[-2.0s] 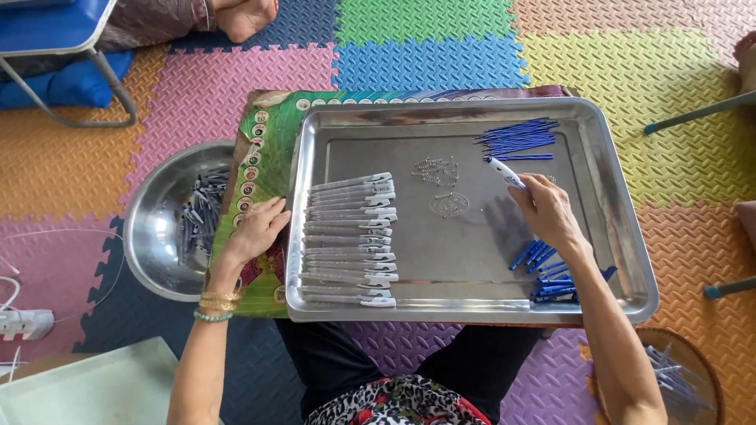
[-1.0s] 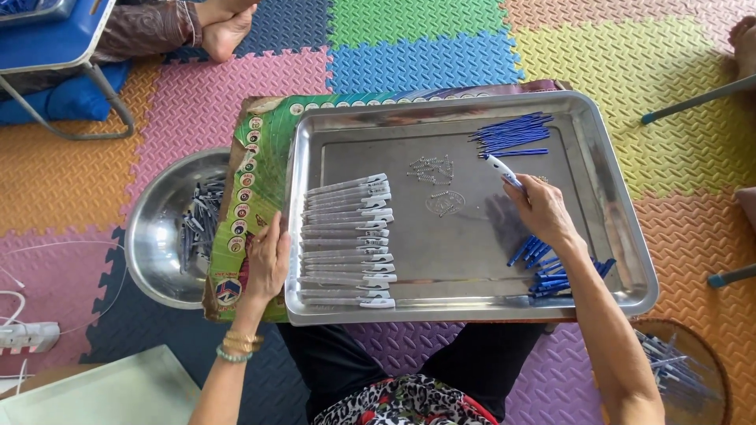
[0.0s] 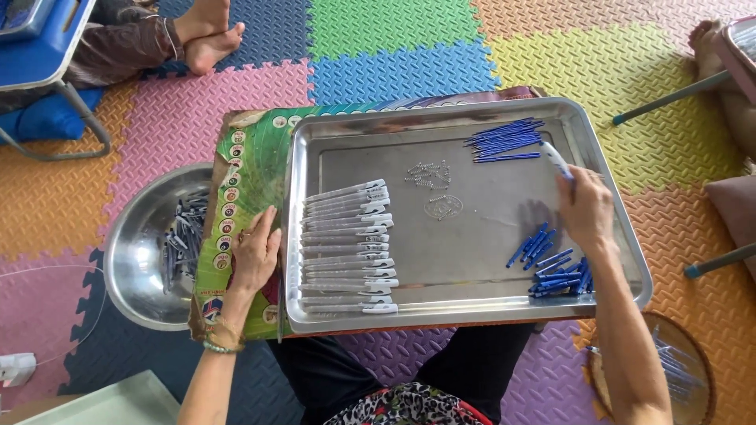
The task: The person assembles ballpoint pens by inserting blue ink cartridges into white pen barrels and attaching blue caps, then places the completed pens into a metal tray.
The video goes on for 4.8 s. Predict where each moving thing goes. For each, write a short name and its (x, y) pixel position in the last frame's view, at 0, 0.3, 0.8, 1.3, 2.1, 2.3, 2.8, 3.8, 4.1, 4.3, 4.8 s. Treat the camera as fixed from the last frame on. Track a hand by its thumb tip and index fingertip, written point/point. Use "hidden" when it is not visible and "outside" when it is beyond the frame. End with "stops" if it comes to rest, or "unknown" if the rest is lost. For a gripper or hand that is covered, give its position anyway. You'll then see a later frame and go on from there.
white and blue ballpoint pen: (560, 164) (603, 191) (627, 186) (617, 185) (580, 197) (580, 195) (572, 198) (576, 200) (463, 230) (442, 242) (449, 208)
rectangular metal tray: (463, 215) (458, 215) (474, 214) (462, 212) (430, 221) (429, 221) (421, 227) (422, 230) (437, 220) stops
white pen barrel with clip: (280, 321) (280, 321) (280, 321) (273, 312) (250, 242) (249, 245) (238, 252) (214, 269) (368, 270) (407, 284) (432, 267)
left hand: (279, 231)/(272, 205) (284, 223)/(279, 195) (294, 232)/(294, 194) (271, 237)/(253, 214) (251, 241)/(244, 230) (247, 248)/(241, 243) (247, 231)/(243, 230) (203, 245)/(198, 236) (344, 248)/(356, 227) (397, 258)/(399, 251) (408, 273)/(421, 248)
right hand: (560, 176)/(562, 169) (609, 205)/(622, 190) (627, 204)/(637, 189) (619, 204)/(628, 189) (586, 209)/(601, 191) (587, 210)/(601, 191) (581, 213)/(595, 195) (592, 213)/(604, 193) (457, 244)/(449, 220) (426, 257)/(414, 237) (444, 228)/(436, 231)

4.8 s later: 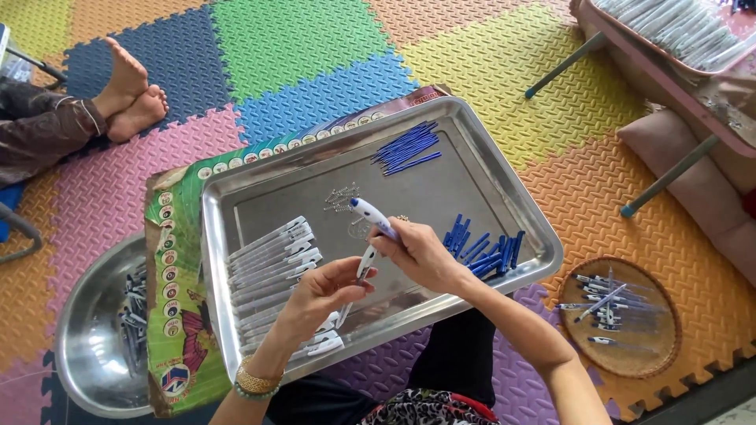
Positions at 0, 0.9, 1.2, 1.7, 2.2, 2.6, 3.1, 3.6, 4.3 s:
white and blue ballpoint pen: (378, 220) (428, 235) (428, 236) (400, 306) (413, 198) (500, 142) (519, 155) (447, 174) (435, 171)
white pen barrel with clip: (357, 283) (354, 270) (356, 267) (356, 267) (367, 282) (369, 298) (370, 306) (361, 298) (312, 232)
thin blue ink cartridge: hidden hidden hidden hidden hidden (410, 220) (411, 229) (403, 224) (403, 191)
blue pen plunger cap: (376, 234) (352, 217) (351, 216) (354, 214) (384, 226) (442, 182) (468, 195) hidden hidden
left hand: (360, 290)/(367, 262) (363, 265)/(362, 235) (368, 267)/(365, 235) (368, 260)/(364, 234) (377, 285)/(380, 247) (378, 302)/(386, 246) (380, 308)/(392, 255) (373, 296)/(385, 248) (323, 230)/(328, 229)
right hand: (378, 240)/(372, 244) (360, 249)/(368, 241) (361, 248)/(367, 243) (364, 270)/(359, 270) (374, 222)/(377, 230) (464, 153)/(458, 161) (486, 166)/(480, 169) (419, 199)/(405, 199) (416, 171)/(414, 177)

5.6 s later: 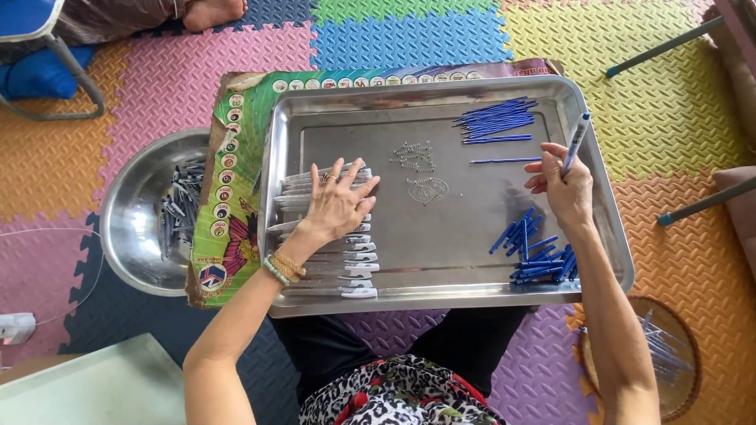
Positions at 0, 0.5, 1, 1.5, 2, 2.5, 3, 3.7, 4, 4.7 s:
white and blue ballpoint pen: (574, 146) (574, 145) (681, 121) (582, 169) (524, 184) (696, 243) (495, 195) (491, 205) (490, 208) (484, 262)
white pen barrel with clip: hidden hidden hidden hidden hidden (230, 158) (376, 219) (400, 228) stops
blue pen plunger cap: hidden hidden hidden hidden hidden (221, 113) (375, 159) (410, 171) (409, 171) (422, 179)
left hand: (371, 200)/(377, 184) (395, 281)/(405, 261) (265, 202)/(272, 179) (252, 235)/(256, 216) (263, 184)/(262, 164) (241, 181)/(233, 163) (376, 224)/(382, 185) (397, 228)/(415, 198) (401, 228)/(416, 198) (406, 235)/(416, 206)
right hand: (550, 154)/(544, 145) (549, 153)/(543, 146) (609, 123)/(635, 96) (559, 175)/(566, 132) (522, 203)/(520, 207) (656, 214)/(585, 229) (434, 199)/(428, 201) (411, 208)/(420, 206) (410, 209)/(421, 208) (421, 223)/(429, 231)

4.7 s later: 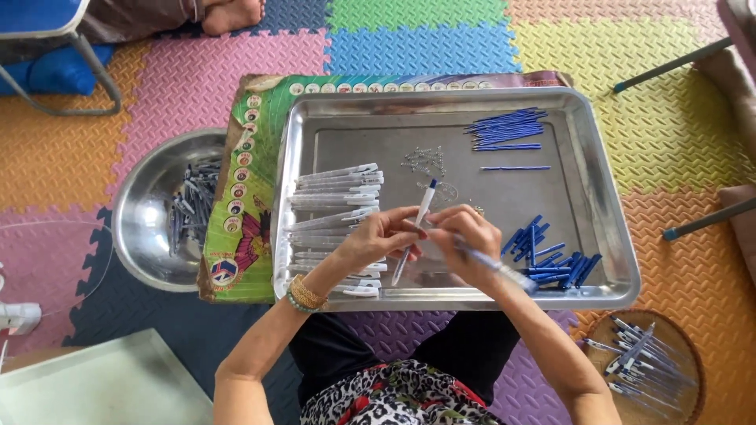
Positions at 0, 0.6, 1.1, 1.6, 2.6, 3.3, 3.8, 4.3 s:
white and blue ballpoint pen: (494, 267) (485, 198) (574, 205) (511, 177) (581, 140) (489, 159) (531, 165) (561, 161)
white pen barrel with clip: (412, 234) (416, 270) (394, 270) (419, 232) (386, 168) (335, 170) stops
thin blue ink cartridge: hidden hidden (451, 216) (469, 195) (512, 162) (511, 146) (509, 135) (509, 135)
blue pen plunger cap: (433, 184) (451, 220) hidden hidden hidden hidden hidden hidden
left hand: (417, 239)/(427, 211) (421, 275)/(443, 228) (405, 271)/(432, 227) (420, 240)/(452, 200) (397, 173)/(400, 174) (345, 177)/(350, 166) (361, 180)/(362, 163) (278, 172)/(268, 160)
right hand: (433, 227)/(440, 235) (454, 201)/(448, 219) (554, 210)/(555, 228) (473, 190)/(455, 187) (549, 143)/(545, 140) (504, 166)/(497, 150) (527, 171)/(524, 154) (546, 165)/(537, 157)

